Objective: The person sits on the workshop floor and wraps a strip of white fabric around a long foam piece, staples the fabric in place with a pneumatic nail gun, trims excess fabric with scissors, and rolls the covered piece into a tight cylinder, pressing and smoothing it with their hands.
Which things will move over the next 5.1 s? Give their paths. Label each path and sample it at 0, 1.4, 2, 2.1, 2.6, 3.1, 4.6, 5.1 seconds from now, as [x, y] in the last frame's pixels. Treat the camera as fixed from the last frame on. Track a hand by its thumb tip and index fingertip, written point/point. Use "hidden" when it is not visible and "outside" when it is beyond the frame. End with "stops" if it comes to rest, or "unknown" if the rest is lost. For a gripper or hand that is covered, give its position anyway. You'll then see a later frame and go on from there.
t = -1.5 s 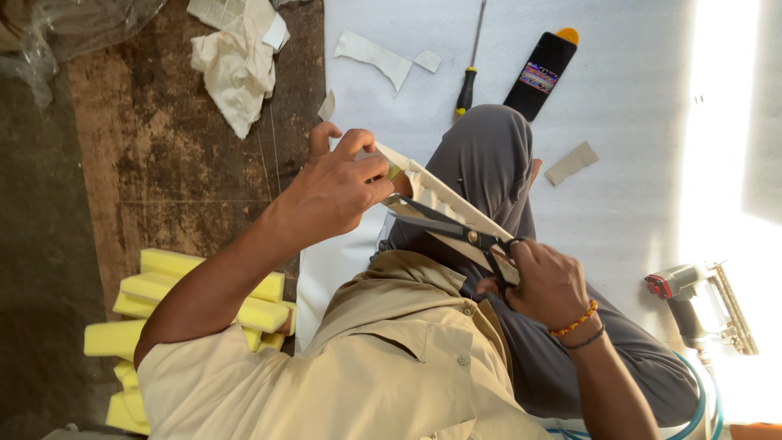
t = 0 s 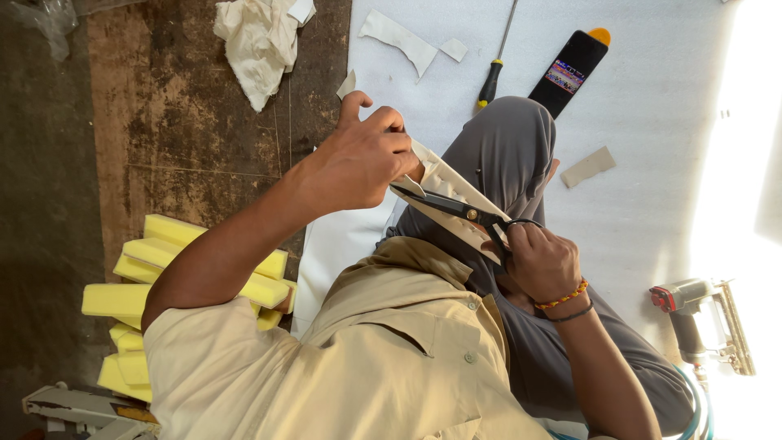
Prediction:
long foam piece wrapped in white fabric: [450, 203] [481, 203] [488, 192] [489, 191] [472, 190] [534, 184] [608, 284] [567, 283]
black tailor's scissors: [470, 214] [445, 195] [449, 183] [450, 179] [625, 166] [637, 219] [631, 222] [631, 222]
trimmed strip of off-white fabric: hidden hidden [454, 106] [459, 108] outside outside stops
left hand: [398, 165]/[407, 171] [425, 152]/[419, 149] [442, 114]/[431, 117] [452, 117]/[438, 119] [365, 85]/[356, 29] [557, 188]/[578, 135] [601, 267]/[711, 271] [593, 313]/[684, 299]
right hand: [485, 242]/[518, 244] [422, 241]/[466, 238] [431, 229]/[471, 234] [427, 229]/[472, 231] [563, 195]/[593, 215] [593, 228]/[623, 241] [712, 365]/[722, 340] [641, 327]/[605, 339]

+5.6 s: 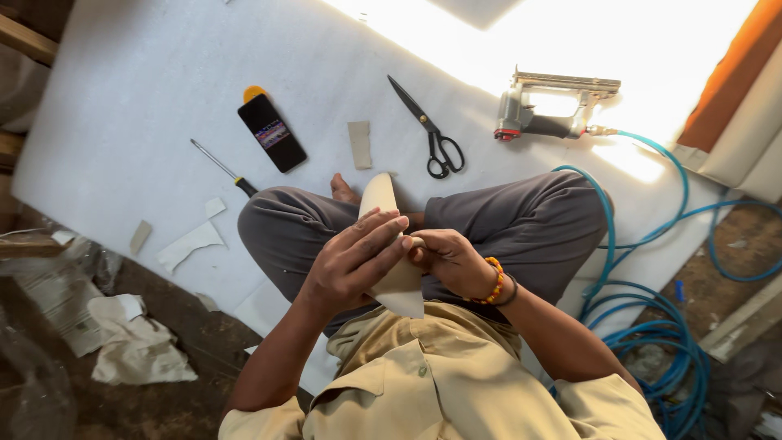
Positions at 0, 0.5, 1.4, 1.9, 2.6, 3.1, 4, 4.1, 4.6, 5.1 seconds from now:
long foam piece wrapped in white fabric: [389, 242] [372, 242] [367, 224] [354, 199] [342, 190] [329, 183] [335, 176] [324, 180] [315, 173] [314, 173]
grey and red pneumatic nail gun: [550, 108] [550, 108] [550, 108] [550, 108] [550, 108] [554, 108] [406, 196] [386, 203] [373, 205] [373, 205]
left hand: [404, 268]/[407, 235] [388, 251]/[380, 221] [397, 247]/[383, 200] [370, 212]/[349, 182] [334, 194]/[319, 175] [289, 169]/[276, 155] [303, 166]/[284, 148] [306, 170]/[286, 147] [311, 171]/[287, 146] [305, 177]/[287, 154]
right hand: [406, 253]/[402, 251] [385, 262]/[403, 265] [378, 218]/[385, 218] [356, 214]/[368, 216] [342, 209]/[345, 209] [514, 132]/[528, 112] [410, 215]/[409, 170] [398, 225]/[389, 181] [393, 230]/[381, 190] [383, 230]/[375, 195]

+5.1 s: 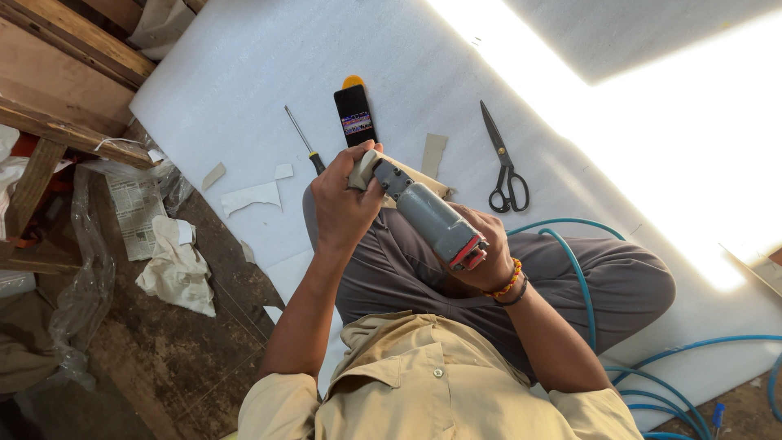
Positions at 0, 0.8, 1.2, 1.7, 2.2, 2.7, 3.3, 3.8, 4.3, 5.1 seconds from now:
long foam piece wrapped in white fabric: [385, 171] [401, 187] [446, 228] [475, 191] [472, 187] [473, 169] [479, 149] [468, 158] [444, 181] [444, 163]
grey and red pneumatic nail gun: [434, 218] [595, 136] [632, 165] [628, 172] stops
left hand: [380, 173]/[371, 148] [412, 181]/[394, 135] [495, 305]/[511, 206] [488, 253]/[490, 140] [492, 221]/[495, 135] [488, 178]/[474, 120] [486, 159]/[481, 102] [479, 154]/[489, 120] [459, 161]/[471, 129] [457, 153]/[452, 108]
right hand: [432, 243]/[436, 209] [586, 170]/[606, 140] [602, 190]/[622, 159] [594, 200]/[600, 185] [486, 208]/[479, 197] [482, 183]/[480, 176] [489, 176]/[515, 186] [473, 186]/[477, 181] [518, 166]/[441, 207] [462, 165]/[458, 204]

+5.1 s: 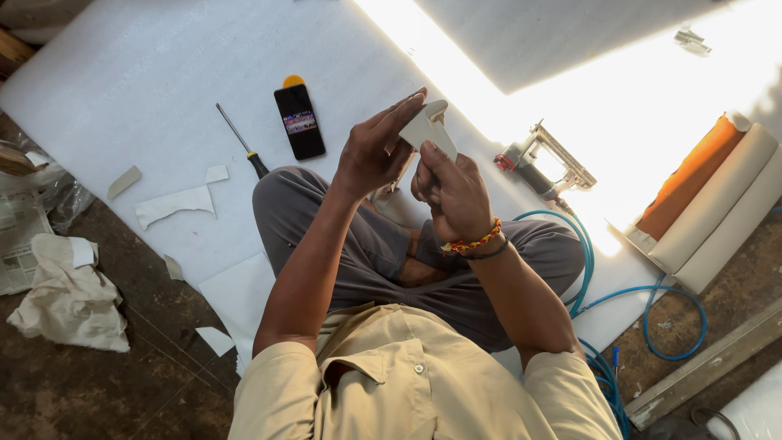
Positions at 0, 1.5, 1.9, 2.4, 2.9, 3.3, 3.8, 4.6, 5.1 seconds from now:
long foam piece wrapped in white fabric: [413, 144] [396, 134] [405, 160] [406, 159] [376, 136] [385, 138] [393, 131] [374, 160] [370, 150]
grey and red pneumatic nail gun: [542, 165] [542, 165] [542, 165] [540, 161] [541, 124] [429, 186] [428, 184] [510, 153] [506, 155]
left hand: [420, 138]/[420, 93] [389, 129]/[377, 85] [403, 152]/[395, 112] [406, 160]/[393, 124] [375, 121]/[362, 92] [384, 129]/[375, 94] [395, 132]/[378, 93] [380, 158]/[366, 115] [377, 153]/[367, 108]
right hand: [432, 144]/[429, 180] [398, 162]/[386, 155] [410, 201]/[403, 195] [510, 176]/[535, 158] [533, 146]/[548, 131] [432, 216]/[442, 190] [429, 208]/[432, 204] [494, 161]/[508, 142] [378, 155]/[399, 157]

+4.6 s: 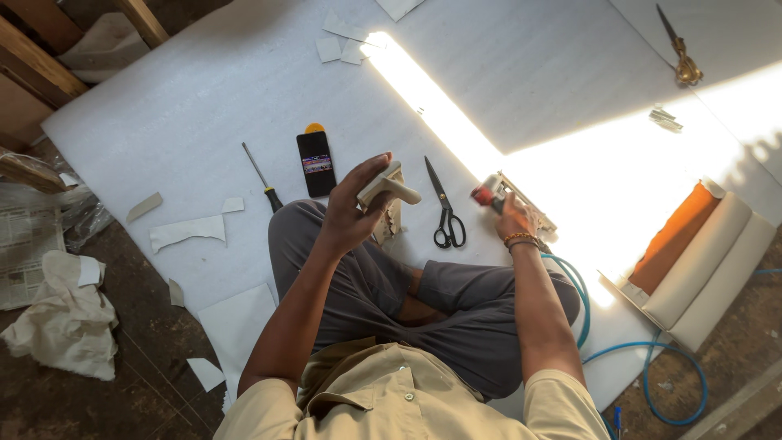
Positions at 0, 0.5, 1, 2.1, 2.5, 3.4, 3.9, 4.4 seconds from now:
long foam piece wrapped in white fabric: [387, 198] [384, 190] [390, 191] [383, 196] [380, 190] [374, 189] [373, 186] [380, 185]
grey and red pneumatic nail gun: [508, 204] [506, 205] [506, 205] [502, 209] [458, 202] [424, 213] [419, 210] [427, 221]
left hand: [393, 197]/[384, 158] [390, 193]/[384, 153] [396, 201]/[405, 162] [395, 179]/[383, 161] [384, 170]/[371, 153] [384, 177]/[372, 152] [383, 170]/[371, 147] [398, 173]/[381, 151]
right hand: [494, 211]/[506, 195] [391, 195]/[410, 198] [398, 198]/[405, 202] [489, 222]/[498, 212] [454, 229]/[463, 214] [420, 244]/[428, 233] [416, 240]/[420, 240] [424, 250]/[421, 248]

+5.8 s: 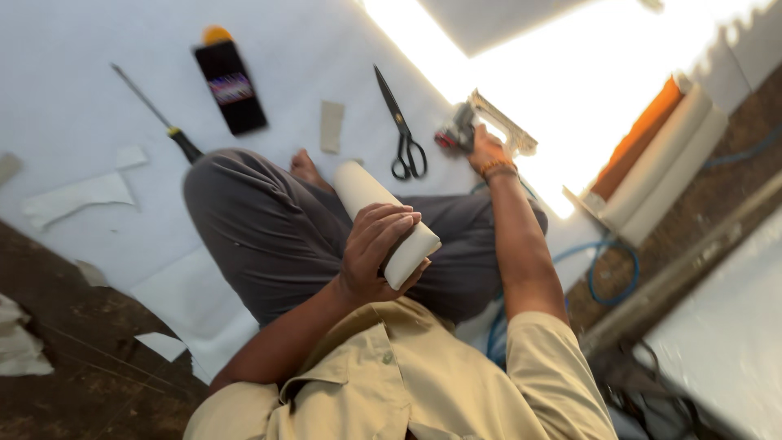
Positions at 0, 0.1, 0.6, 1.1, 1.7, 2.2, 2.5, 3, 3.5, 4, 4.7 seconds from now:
long foam piece wrapped in white fabric: [381, 220] [386, 221] [339, 208] [416, 194] [461, 219] [429, 210] [425, 199] [338, 171] [374, 176] [385, 178] [402, 193]
left hand: [427, 256]/[409, 216] [438, 267]/[418, 223] [294, 271]/[291, 216] [293, 232]/[278, 194] [338, 243]/[336, 207] [385, 221]/[383, 169] [375, 206]/[368, 153] [356, 194]/[348, 146] [377, 182]/[386, 139] [386, 184]/[415, 134] [394, 201]/[425, 154]
right hand: [464, 154]/[476, 124] [461, 153]/[473, 133] [427, 143]/[419, 138] [545, 158]/[549, 141] [613, 197]/[611, 190] [439, 251]/[429, 240] [416, 270]/[416, 239] [363, 179]/[363, 150] [459, 162]/[473, 149] [420, 182]/[418, 167] [426, 206]/[413, 180]

